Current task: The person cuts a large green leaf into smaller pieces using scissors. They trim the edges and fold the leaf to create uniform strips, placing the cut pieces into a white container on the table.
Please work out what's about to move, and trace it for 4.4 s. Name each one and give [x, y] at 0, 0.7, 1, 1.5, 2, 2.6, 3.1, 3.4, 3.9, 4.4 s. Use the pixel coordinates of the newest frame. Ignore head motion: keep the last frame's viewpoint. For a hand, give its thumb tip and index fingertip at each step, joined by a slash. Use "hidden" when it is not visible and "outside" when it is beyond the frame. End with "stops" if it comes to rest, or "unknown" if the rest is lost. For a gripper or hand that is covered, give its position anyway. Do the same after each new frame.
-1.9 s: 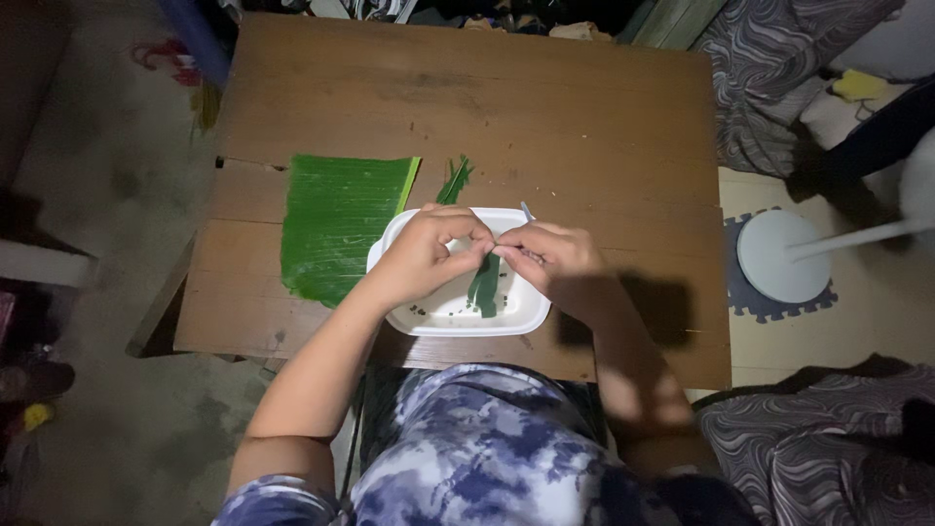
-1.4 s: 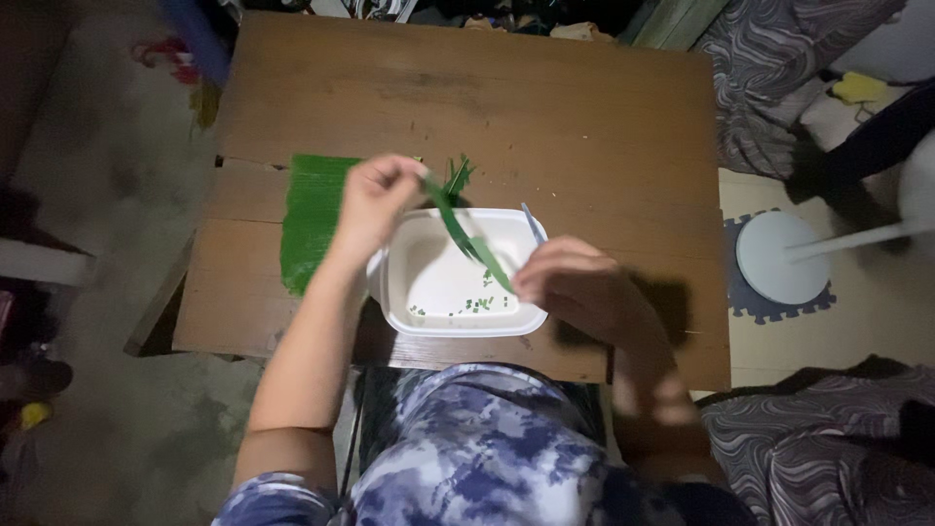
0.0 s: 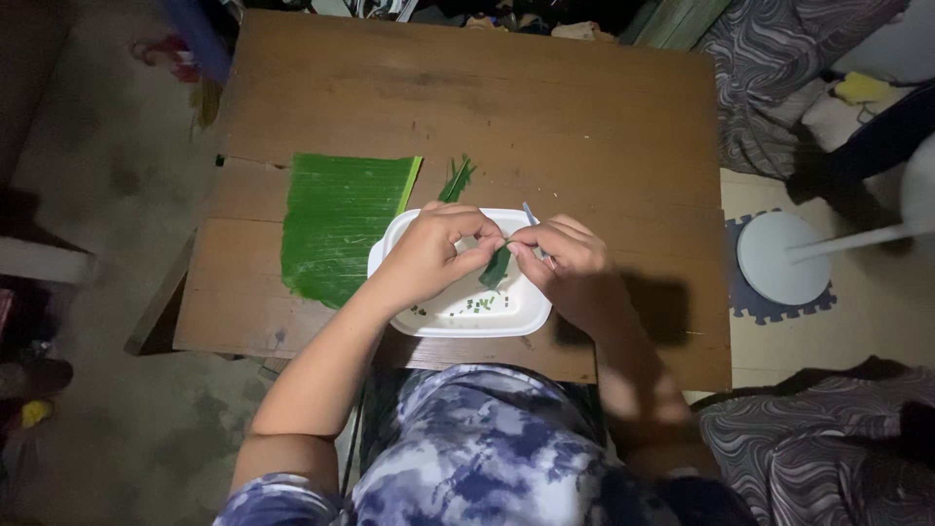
narrow split leaf piece: [495, 264] [494, 283] [502, 293] [493, 286] [447, 194] [439, 167] [457, 170] [469, 172] stops
thin green leaf strip: hidden hidden hidden [445, 286] [506, 262] [547, 306] [494, 258] [504, 246] [510, 226] [495, 162]
left hand: [497, 250]/[491, 243] [498, 249]/[499, 251] [495, 243]/[499, 247] [486, 220]/[490, 225] [404, 135]/[414, 136] [415, 110]/[420, 111] [479, 158]/[469, 155] [516, 222]/[521, 225] [482, 251]/[487, 247] [433, 180]/[430, 182]
right hand: [515, 251]/[519, 242] [513, 251]/[515, 242] [516, 249]/[516, 240] [514, 272]/[513, 258] [544, 304]/[540, 294] [586, 282]/[581, 279] [549, 225]/[544, 225] [538, 225]/[535, 224] [565, 196]/[560, 193] [550, 152]/[549, 154]

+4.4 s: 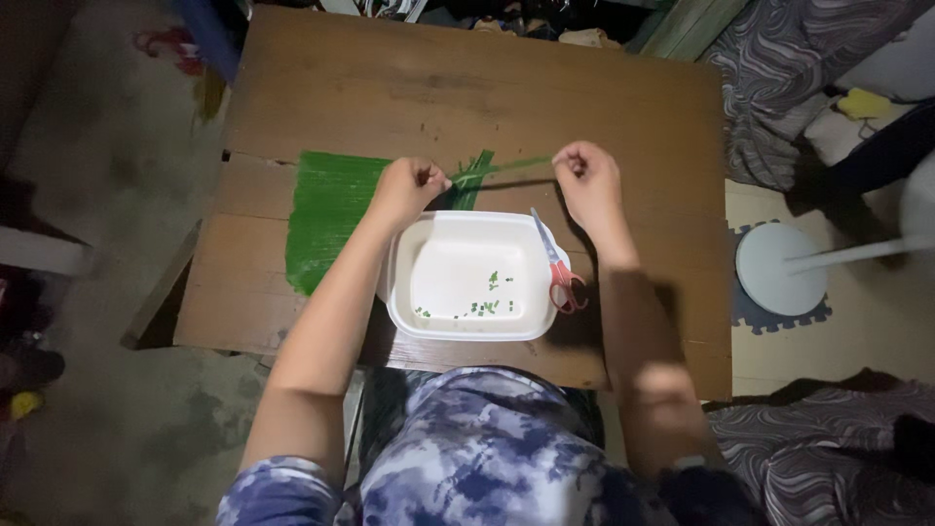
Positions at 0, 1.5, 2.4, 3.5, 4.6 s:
large green banana leaf: [335, 215] [405, 226] [475, 142] [447, 141] [472, 141]
red-handled scissors: [558, 269] [558, 269] [558, 269] [555, 268] [522, 294]
thin green leaf strip: [504, 168] [502, 197] hidden hidden hidden
left hand: [441, 184]/[438, 185] [400, 235]/[403, 223] [423, 210]/[425, 195] [396, 205]/[398, 191] [427, 215]/[428, 196]
right hand: [560, 160]/[559, 162] [509, 218]/[532, 168] [493, 253]/[495, 231] [550, 290]/[567, 274] [529, 310]/[515, 287]

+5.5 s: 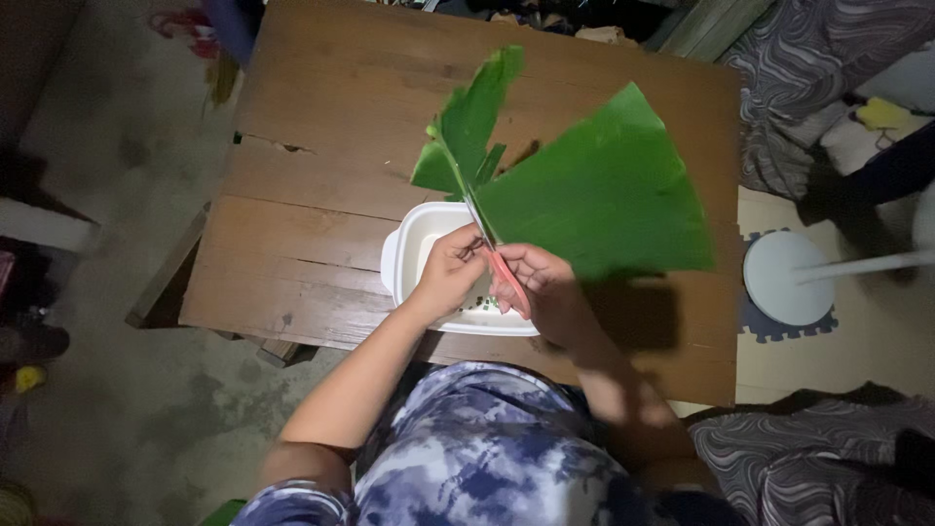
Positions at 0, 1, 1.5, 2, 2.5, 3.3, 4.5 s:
large green banana leaf: [577, 187] [575, 193] [584, 211] [584, 219] [571, 205] [537, 231] [545, 226]
red-handled scissors: [497, 260] [501, 259] [498, 257] [498, 266] [691, 240] hidden [504, 266]
left hand: [490, 253]/[502, 235] [499, 260]/[508, 253] [501, 267]/[519, 262] [506, 273]/[510, 276] [505, 270]/[508, 257] [450, 229]/[458, 228] [457, 235]/[457, 231]
right hand: [513, 269]/[491, 259] [500, 283]/[493, 259] [499, 282]/[491, 260] [500, 294]/[487, 277] [690, 253]/[673, 256] [579, 299]/[574, 282] [507, 279]/[503, 285]

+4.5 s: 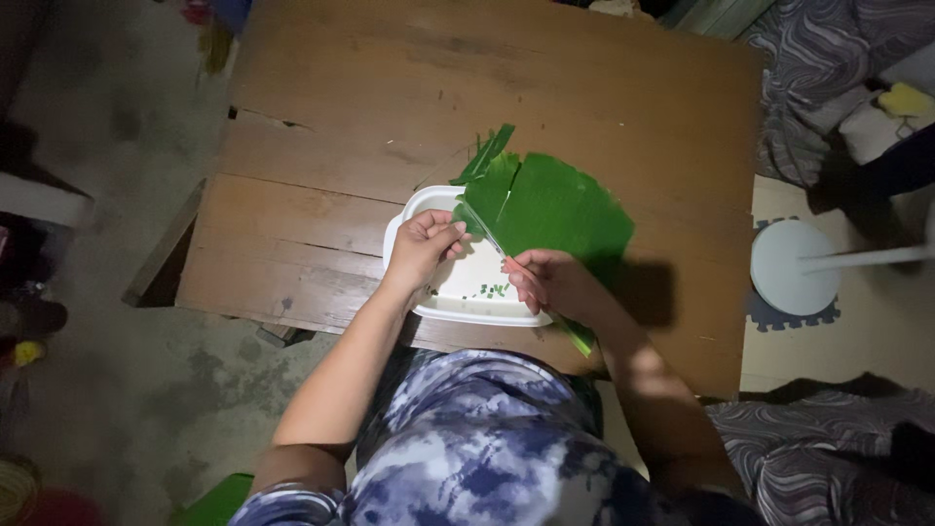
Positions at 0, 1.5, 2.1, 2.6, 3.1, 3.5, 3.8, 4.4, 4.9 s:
large green banana leaf: [552, 219] [559, 216] [553, 211] [562, 213] [569, 213] [557, 230] [552, 257] stops
red-handled scissors: [511, 263] [499, 247] [496, 244] [497, 243] [503, 240] [509, 274] [529, 282] [575, 264] [628, 242]
small triangular leaf piece: hidden hidden hidden hidden [455, 229] [423, 207] [427, 204] [468, 225] [505, 235]
left hand: [461, 227]/[461, 222] [464, 233]/[464, 230] [464, 236]/[464, 232] [458, 236]/[458, 231] [449, 237]/[449, 230] [413, 208]/[416, 209] [418, 207]/[424, 205] [458, 225]/[454, 216] [494, 241]/[487, 230]
right hand: [511, 273]/[507, 279] [499, 265]/[499, 262] [497, 261]/[495, 256] [494, 264]/[494, 255] [493, 256]/[494, 252] [518, 286]/[499, 282] [528, 304]/[496, 287] [629, 268]/[629, 269] [576, 241]/[581, 230]

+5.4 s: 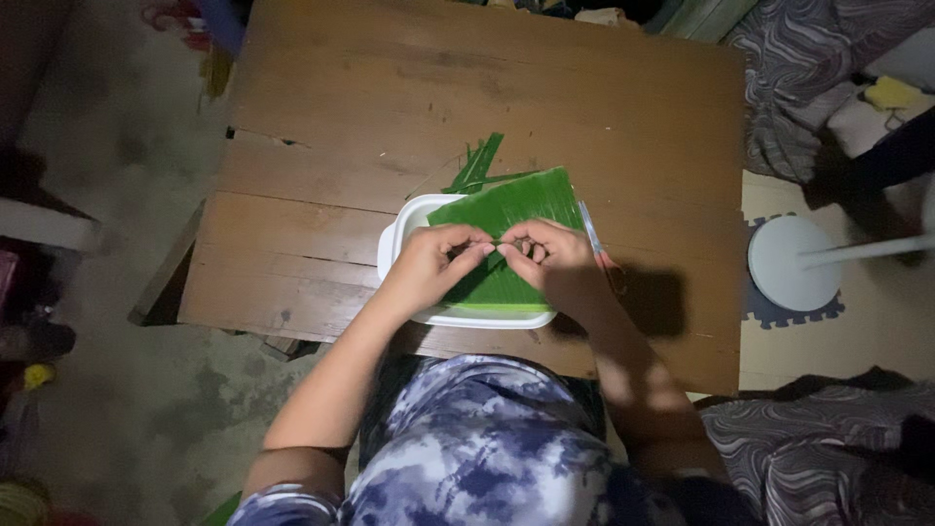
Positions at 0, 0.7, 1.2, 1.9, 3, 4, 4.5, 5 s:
small triangular leaf piece: [495, 248] [475, 224] [502, 240] [498, 246] [499, 245] [495, 242] [489, 231] [495, 244]
left hand: [486, 252]/[485, 246] [462, 214]/[468, 210] [494, 237]/[490, 234] [487, 245]/[488, 242] [492, 239]/[486, 236] [480, 239]/[483, 236] [471, 220]/[474, 217] [489, 240]/[489, 238]
right hand: [505, 253]/[505, 245] [504, 272]/[505, 265] [511, 242]/[513, 233] [506, 251]/[510, 240] [509, 250]/[509, 242] [504, 248]/[509, 238] stops

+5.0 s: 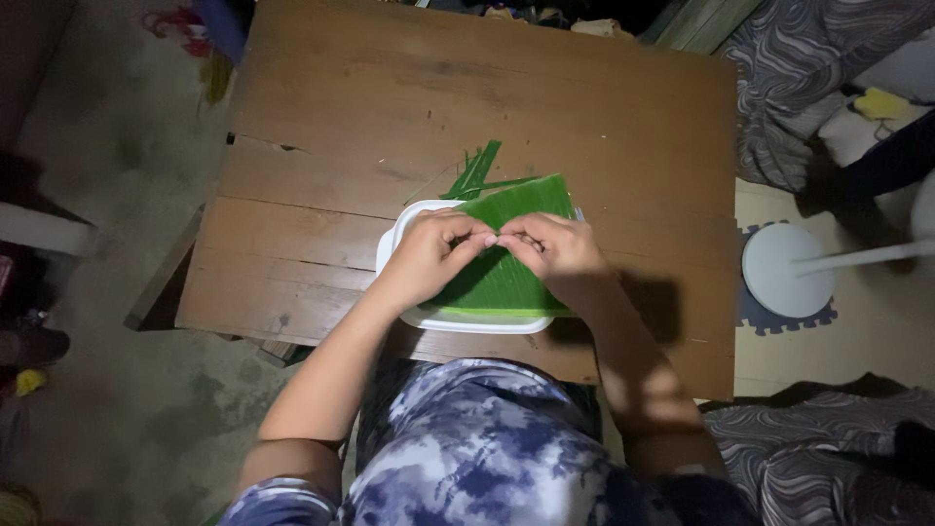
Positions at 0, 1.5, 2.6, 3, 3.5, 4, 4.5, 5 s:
large green banana leaf: [500, 263] [500, 263] [357, 217] [348, 206] stops
white plastic container: [462, 270] [462, 270] [519, 295] stops
thin green leaf strip: [503, 183] [503, 183] [503, 183] [503, 183] [503, 157] hidden hidden hidden
bunch of leaf strips: [465, 177] [465, 177] [465, 177] [465, 177] [475, 161] [485, 149] [484, 128] [368, 166]
left hand: [488, 239]/[488, 237] [484, 202]/[470, 190] [297, 209]/[295, 205] [413, 198]/[381, 171] [481, 203]/[457, 172] [476, 167]/[473, 165] [491, 155]/[486, 150] [388, 199]/[377, 190]
right hand: [504, 241]/[508, 234] [508, 143]/[508, 137] [585, 272]/[586, 252] [562, 225]/[561, 215] [497, 197]/[482, 185] [497, 167]/[470, 144] [503, 149]/[499, 142] [401, 191]/[390, 181]

